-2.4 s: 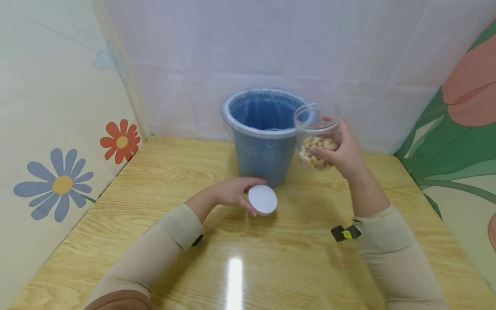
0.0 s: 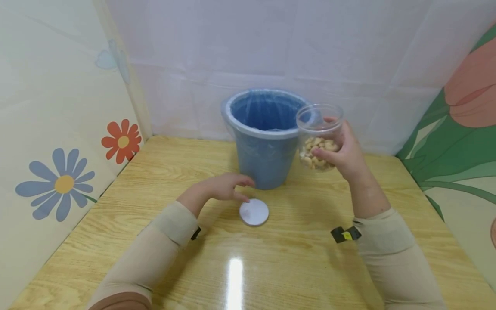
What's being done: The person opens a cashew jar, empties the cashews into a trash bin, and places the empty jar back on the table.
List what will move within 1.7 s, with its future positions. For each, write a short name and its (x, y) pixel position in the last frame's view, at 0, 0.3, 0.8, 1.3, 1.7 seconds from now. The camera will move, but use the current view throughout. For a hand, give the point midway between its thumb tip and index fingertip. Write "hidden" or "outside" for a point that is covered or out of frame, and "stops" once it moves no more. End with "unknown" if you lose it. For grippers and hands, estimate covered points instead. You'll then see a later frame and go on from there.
left hand: (243, 193) (242, 178) (232, 149) (222, 117) (222, 111)

